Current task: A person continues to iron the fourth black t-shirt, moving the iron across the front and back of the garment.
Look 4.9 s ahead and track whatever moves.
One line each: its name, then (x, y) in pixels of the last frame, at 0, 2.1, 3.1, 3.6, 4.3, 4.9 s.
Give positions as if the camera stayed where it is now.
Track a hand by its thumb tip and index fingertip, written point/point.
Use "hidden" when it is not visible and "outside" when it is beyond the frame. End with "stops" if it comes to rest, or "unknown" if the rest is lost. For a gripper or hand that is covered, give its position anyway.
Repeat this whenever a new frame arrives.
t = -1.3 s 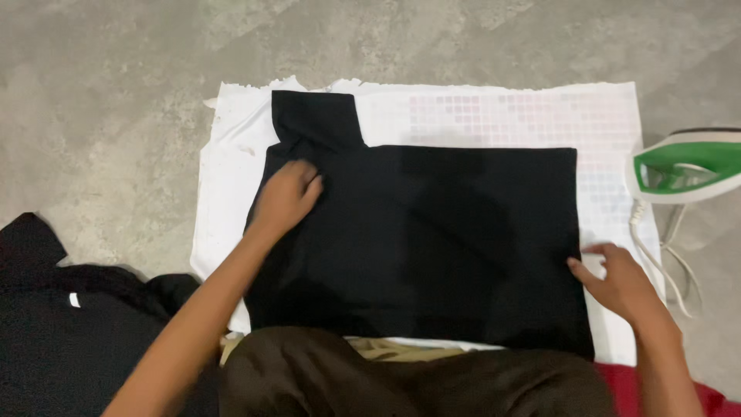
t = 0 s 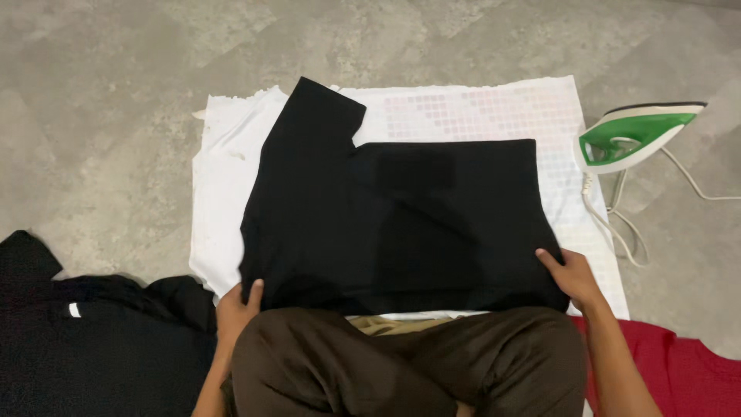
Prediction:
black t-shirt: (391, 222) (399, 244) stops
green and white iron: (634, 136) (638, 132) (317, 168) (329, 163) (334, 143) (338, 121)
left hand: (260, 283)/(257, 302) (288, 236)/(281, 210) (277, 236)/(274, 209) stops
right hand: (535, 247)/(542, 255) (617, 153)/(629, 150) (288, 165)/(327, 156) (305, 162)/(335, 151) (311, 143)/(343, 131) (306, 105)/(341, 102)

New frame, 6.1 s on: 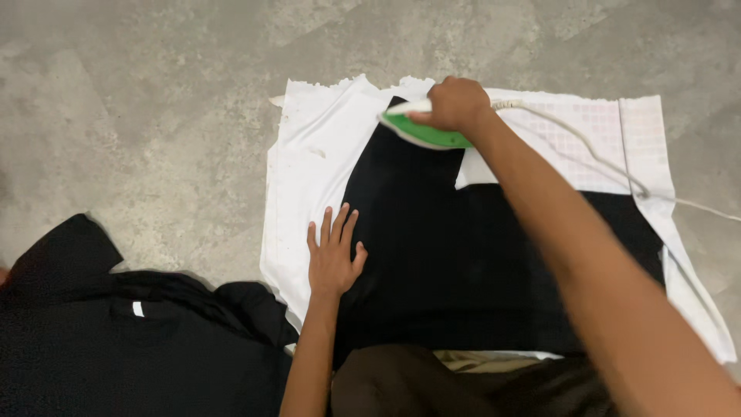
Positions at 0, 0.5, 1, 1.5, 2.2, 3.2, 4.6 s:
green and white iron: (431, 125) (409, 233) (395, 233) (400, 234) (554, 223) (693, 219) (618, 238)
left hand: (360, 243)/(357, 212) (332, 236)/(325, 217) (341, 281)/(337, 256) (338, 281)/(338, 254) (340, 284)/(338, 254) (343, 284)/(340, 253) (347, 287)/(338, 251)
right hand: (403, 118)/(436, 107) (378, 232)/(408, 220) (361, 232)/(398, 223) (376, 240)/(408, 223) (533, 217)/(560, 214) (674, 201)/(701, 221) (600, 235)/(632, 239)

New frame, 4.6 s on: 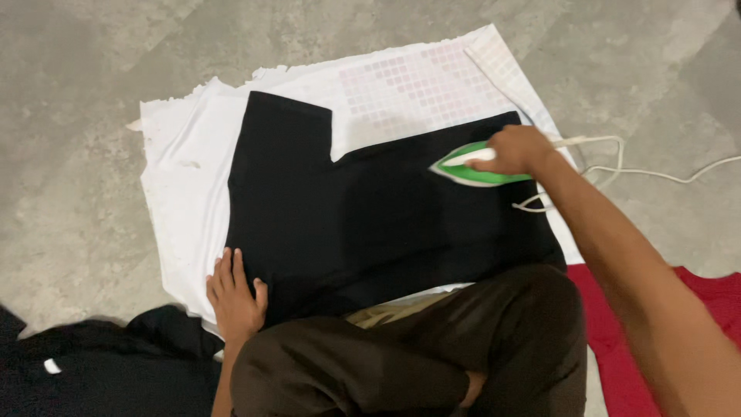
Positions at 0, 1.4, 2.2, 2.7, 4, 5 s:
green and white iron: (484, 163) (456, 168) (485, 141) (331, 214) (439, 200) (465, 180)
right hand: (465, 165)/(499, 161) (438, 171)/(470, 161) (469, 143)/(497, 128) (308, 227)/(337, 206) (424, 209)/(452, 199) (448, 184)/(478, 181)

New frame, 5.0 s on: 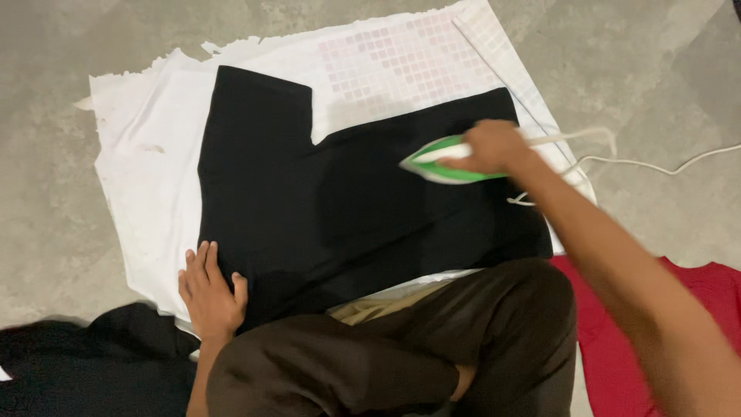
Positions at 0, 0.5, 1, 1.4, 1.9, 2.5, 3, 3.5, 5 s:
green and white iron: (456, 160) (271, 201) (276, 202) (479, 143) (312, 184) (507, 133) hidden hidden (626, 132)
left hand: (237, 275)/(213, 245) (238, 278)/(214, 249) (237, 278)/(217, 251) (237, 279)/(216, 252) (238, 280)/(214, 252) (237, 279)/(215, 251) (210, 243)/(189, 227) (203, 240)/(191, 240) (518, 146)/(509, 144)
right hand: (439, 163)/(470, 160) (235, 218)/(268, 201) (242, 221)/(261, 199) (458, 149)/(487, 140) (277, 202)/(300, 184) (491, 110)/(523, 119) unknown

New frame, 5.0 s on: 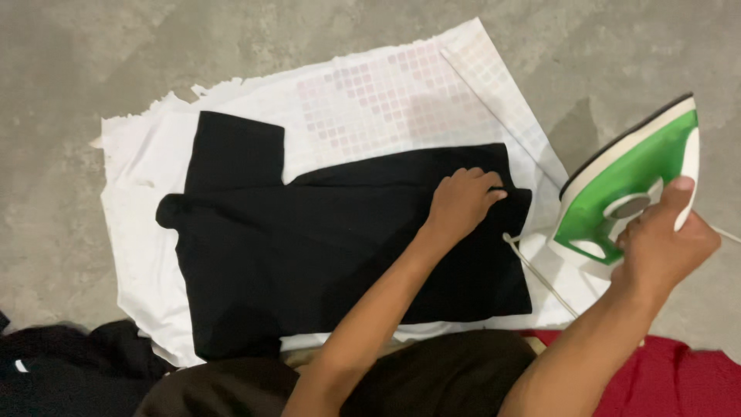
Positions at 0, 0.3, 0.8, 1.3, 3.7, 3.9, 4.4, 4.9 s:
black t-shirt: (345, 243) (349, 227) (360, 222) (335, 225) (305, 224) (297, 219) (219, 272) (219, 272)
green and white iron: (631, 191) (623, 190) (614, 192) (607, 194) (523, 192) (478, 210) (340, 251) (263, 264)
left hand: (504, 193)/(497, 188) (504, 124)/(494, 127) (224, 161)/(217, 149) (167, 182)/(168, 182) (211, 231)/(196, 220) (215, 213)/(213, 213) (194, 201)/(173, 184) (240, 313)/(244, 294)

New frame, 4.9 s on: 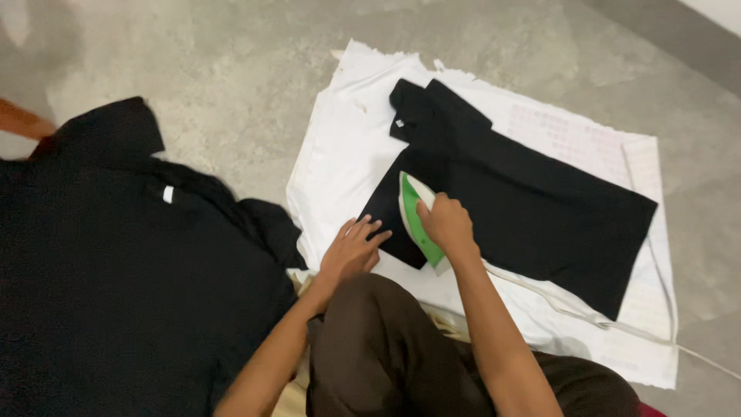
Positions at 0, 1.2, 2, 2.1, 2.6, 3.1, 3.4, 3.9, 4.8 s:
green and white iron: (424, 218) (414, 221) (408, 232) (413, 235) (421, 250) (409, 220) (419, 235) (408, 224) (422, 213)
left hand: (376, 248)/(388, 234) (357, 232)/(362, 212) (346, 209)/(352, 184) (354, 219)/(352, 185) (367, 235)/(368, 202) (360, 244)/(365, 236) (358, 249)/(372, 230) (360, 251)/(372, 234) (358, 249)/(365, 235)
right hand: (417, 203)/(436, 210) (403, 211)/(424, 212) (389, 231)/(414, 231) (394, 230)/(419, 230) (406, 244)/(431, 245) (399, 203)/(421, 212) (407, 220)/(429, 228) (398, 208)/(422, 219) (404, 200)/(419, 200)

